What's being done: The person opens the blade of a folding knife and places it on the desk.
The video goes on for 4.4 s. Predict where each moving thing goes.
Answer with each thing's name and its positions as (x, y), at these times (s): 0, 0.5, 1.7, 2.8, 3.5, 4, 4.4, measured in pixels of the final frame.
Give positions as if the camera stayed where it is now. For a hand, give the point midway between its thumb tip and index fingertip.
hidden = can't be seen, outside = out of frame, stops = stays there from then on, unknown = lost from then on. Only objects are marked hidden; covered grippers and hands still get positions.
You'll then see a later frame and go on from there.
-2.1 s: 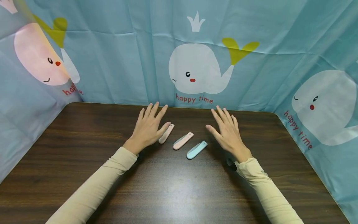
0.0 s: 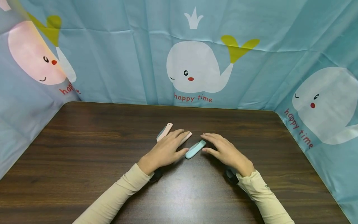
light blue folding knife: (195, 149) (196, 152) (195, 155) (196, 145) (195, 142) stops
left hand: (186, 142) (185, 152) (182, 161) (183, 145) (183, 141) stops
right hand: (199, 144) (200, 149) (199, 154) (200, 150) (200, 146) stops

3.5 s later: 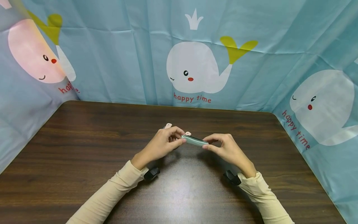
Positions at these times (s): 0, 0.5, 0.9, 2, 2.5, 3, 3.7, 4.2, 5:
light blue folding knife: (195, 141) (194, 140) (194, 142) (196, 150) (196, 149) (196, 151) (195, 151) stops
left hand: (182, 140) (184, 140) (184, 142) (188, 150) (186, 151) (186, 151) (185, 150) (182, 146) (185, 152)
right hand: (199, 146) (197, 147) (197, 145) (193, 148) (193, 147) (192, 149) (193, 146) (198, 142) (195, 145)

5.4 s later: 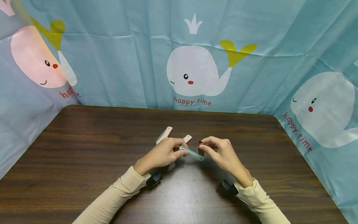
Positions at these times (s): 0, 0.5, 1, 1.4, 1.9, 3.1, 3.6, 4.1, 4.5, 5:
light blue folding knife: (192, 154) (191, 149) (189, 145) (188, 142) (187, 138) (185, 137) (185, 132) (185, 130) (187, 131) (185, 134)
left hand: (185, 154) (182, 149) (180, 145) (179, 140) (178, 136) (176, 135) (174, 130) (173, 127) (176, 132) (177, 137)
right hand: (196, 147) (203, 143) (206, 140) (209, 138) (211, 137) (208, 138) (210, 137) (211, 135) stops

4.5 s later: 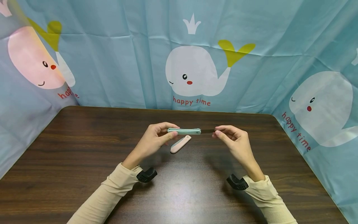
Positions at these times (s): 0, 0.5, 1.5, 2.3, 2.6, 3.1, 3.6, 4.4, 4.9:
light blue folding knife: (186, 131) (184, 135) (184, 132) (191, 134) (194, 141) (201, 142) (207, 143) (210, 144) (212, 144)
left hand: (175, 132) (177, 137) (177, 133) (178, 138) (181, 146) (189, 149) (196, 150) (197, 152) (198, 153)
right hand: (213, 132) (211, 133) (211, 132) (217, 128) (217, 129) (223, 126) (224, 124) (225, 128) (226, 130)

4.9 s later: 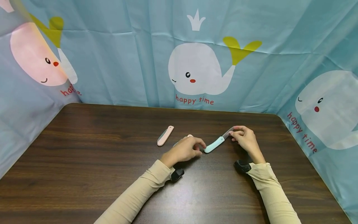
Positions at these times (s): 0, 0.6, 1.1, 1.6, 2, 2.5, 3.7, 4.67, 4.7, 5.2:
pink folding knife: (187, 137) (187, 137) (187, 137) (187, 137) (183, 142) (183, 145) (185, 145) (188, 147) (188, 147) (191, 144)
left hand: (201, 153) (195, 149) (185, 148) (180, 148) (176, 148) (173, 150) (175, 150) (181, 150) (181, 150) (184, 146)
right hand: (230, 130) (229, 131) (220, 130) (202, 136) (194, 141) (191, 144) stops

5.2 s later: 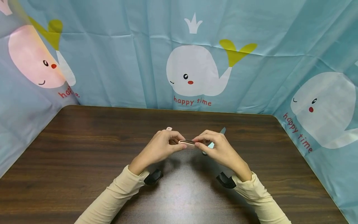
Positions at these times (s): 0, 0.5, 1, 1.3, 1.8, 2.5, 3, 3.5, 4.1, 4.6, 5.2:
pink folding knife: (190, 144) (190, 144) (190, 143) (190, 143) (191, 144) (191, 143) (190, 143) (190, 146) (189, 143) (186, 138) (183, 133)
left hand: (183, 147) (185, 144) (183, 144) (183, 144) (183, 145) (181, 142) (180, 144) (183, 147) (181, 144) (176, 138) (173, 131)
right hand: (190, 144) (191, 144) (191, 142) (190, 141) (191, 140) (198, 134) (195, 135) (194, 137) (199, 135) (204, 132) (208, 129)

